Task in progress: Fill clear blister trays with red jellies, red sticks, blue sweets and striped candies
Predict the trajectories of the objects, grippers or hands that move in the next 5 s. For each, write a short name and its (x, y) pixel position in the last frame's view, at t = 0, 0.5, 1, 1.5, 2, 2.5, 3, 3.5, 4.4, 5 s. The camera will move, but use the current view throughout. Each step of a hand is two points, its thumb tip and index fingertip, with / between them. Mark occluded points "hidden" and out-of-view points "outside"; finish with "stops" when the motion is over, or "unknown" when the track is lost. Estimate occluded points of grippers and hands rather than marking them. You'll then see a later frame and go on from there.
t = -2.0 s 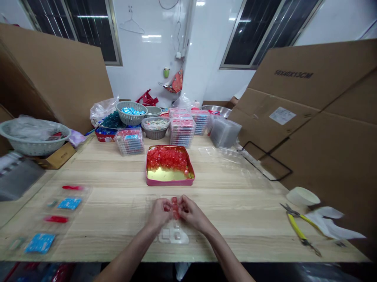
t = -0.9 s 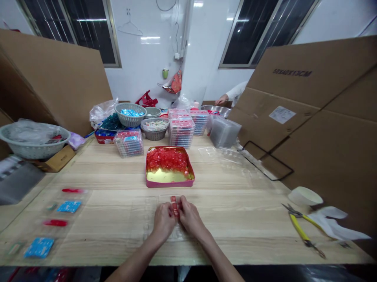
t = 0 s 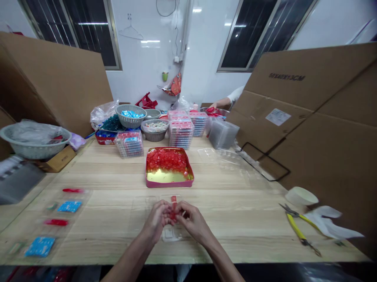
small bunch of red jellies: (172, 213) (177, 211) (178, 216) (179, 218) (177, 213) stops
red jelly: hidden hidden hidden hidden hidden hidden (182, 196) (182, 232) hidden hidden
left hand: (171, 206)/(172, 208) (178, 214)/(175, 209) (177, 221)/(177, 215) (174, 221)/(179, 220) (178, 215)/(181, 208) (200, 236)/(194, 206) (178, 202)/(178, 195) (179, 229)/(183, 234) (198, 229)/(187, 202) (156, 173)/(163, 176)
right hand: (177, 215)/(175, 216) (181, 212)/(184, 215) (182, 220)/(184, 216) (186, 220)/(184, 220) (189, 211)/(186, 212) (187, 172)/(184, 173) (181, 197)/(181, 195) (183, 232)/(185, 233) (186, 173)/(182, 168) (163, 176)/(161, 171)

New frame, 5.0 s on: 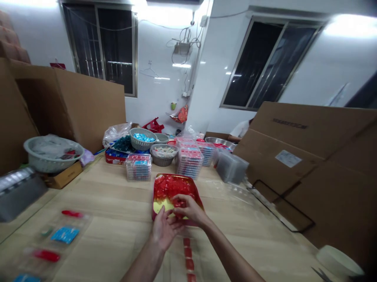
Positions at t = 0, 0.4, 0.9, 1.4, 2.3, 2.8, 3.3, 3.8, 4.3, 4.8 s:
handful of red jellies: (173, 217) (147, 233) (132, 245) (139, 238) (147, 229) (142, 233) (136, 237) (137, 243) (140, 248) (139, 248)
left hand: (166, 204)/(174, 209) (148, 217)/(153, 218) (139, 233)/(139, 232) (146, 231)/(146, 231) (151, 229)/(151, 229) (146, 232)/(150, 233) (138, 213)/(145, 224) (144, 226)/(146, 234) (148, 240)/(145, 244) (149, 234)/(148, 242)
right hand: (173, 210)/(171, 203) (148, 224)/(147, 227) (140, 232)/(142, 231) (150, 229)/(153, 224) (158, 230)/(153, 228) (156, 233)/(150, 233) (152, 231)/(146, 232) (147, 241)/(147, 236) (151, 241)/(155, 236) (158, 238)/(153, 240)

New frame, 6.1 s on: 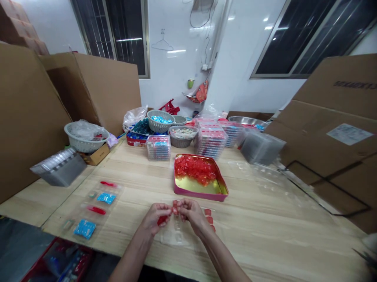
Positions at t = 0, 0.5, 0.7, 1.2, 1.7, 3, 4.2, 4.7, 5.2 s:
handful of red jellies: (162, 219) (164, 220) (165, 220) (168, 220) hidden (168, 228) (167, 228) (167, 231) (166, 231)
left hand: (172, 213)/(172, 212) (176, 215)/(174, 220) (178, 210)/(174, 215) (164, 193)/(175, 200) (176, 210)/(173, 215) (175, 220)/(176, 220) (163, 198)/(176, 205) (175, 210)/(176, 216) (180, 221)/(176, 222)
right hand: (177, 209)/(179, 207) (183, 214)/(179, 214) (184, 213)/(179, 214) (173, 218)/(173, 220) (179, 213)/(179, 213) (182, 219)/(182, 215) (181, 221)/(178, 223) (180, 219)/(181, 215) (182, 220)/(183, 217)

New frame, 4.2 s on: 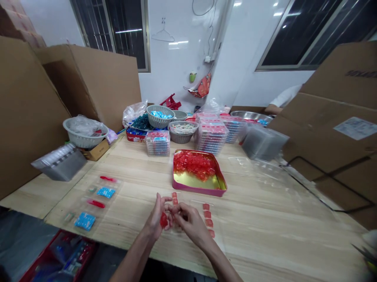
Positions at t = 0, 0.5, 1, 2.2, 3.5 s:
clear blister tray: (176, 216) (176, 216) (176, 216) (176, 216) (128, 221)
handful of red jellies: (164, 221) (164, 224) (163, 224) (178, 224) hidden
left hand: (161, 193)/(173, 200) (172, 204)/(173, 210) (176, 215)/(173, 216) (173, 216)/(176, 222) (122, 240)/(128, 230)
right hand: (178, 214)/(175, 216) (176, 213)/(178, 209) (178, 214)/(179, 211) (187, 222)/(181, 225) unknown

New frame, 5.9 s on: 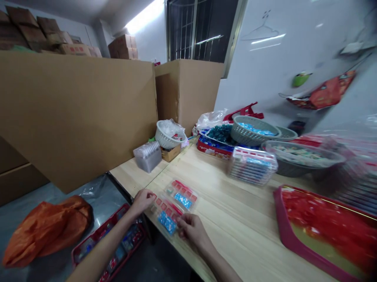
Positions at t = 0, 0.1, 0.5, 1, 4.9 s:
clear blister tray: (167, 215) (167, 214) (169, 215) (183, 192) hidden
blister tray with blue sweets and red stick: (167, 219) (167, 219) (168, 219) (183, 195) hidden
small bunch of red jellies: (167, 209) (168, 208) (170, 210) (185, 188) hidden
left hand: (155, 196)/(155, 200) (155, 196)/(155, 199) (156, 200)/(157, 201) (170, 180)/(171, 183) unknown
right hand: (176, 215)/(181, 225) (176, 216)/(182, 226) (182, 221)/(184, 225) (194, 200)/(197, 199) unknown

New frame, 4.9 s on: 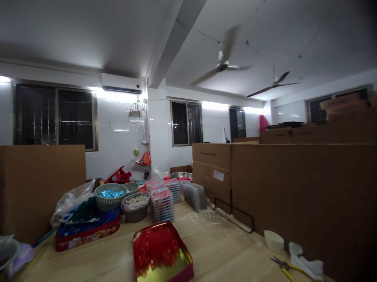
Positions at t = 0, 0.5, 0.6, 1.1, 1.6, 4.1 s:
stack of filled blister trays: hidden (182, 227) (196, 208) (197, 188) (190, 188) (183, 195)

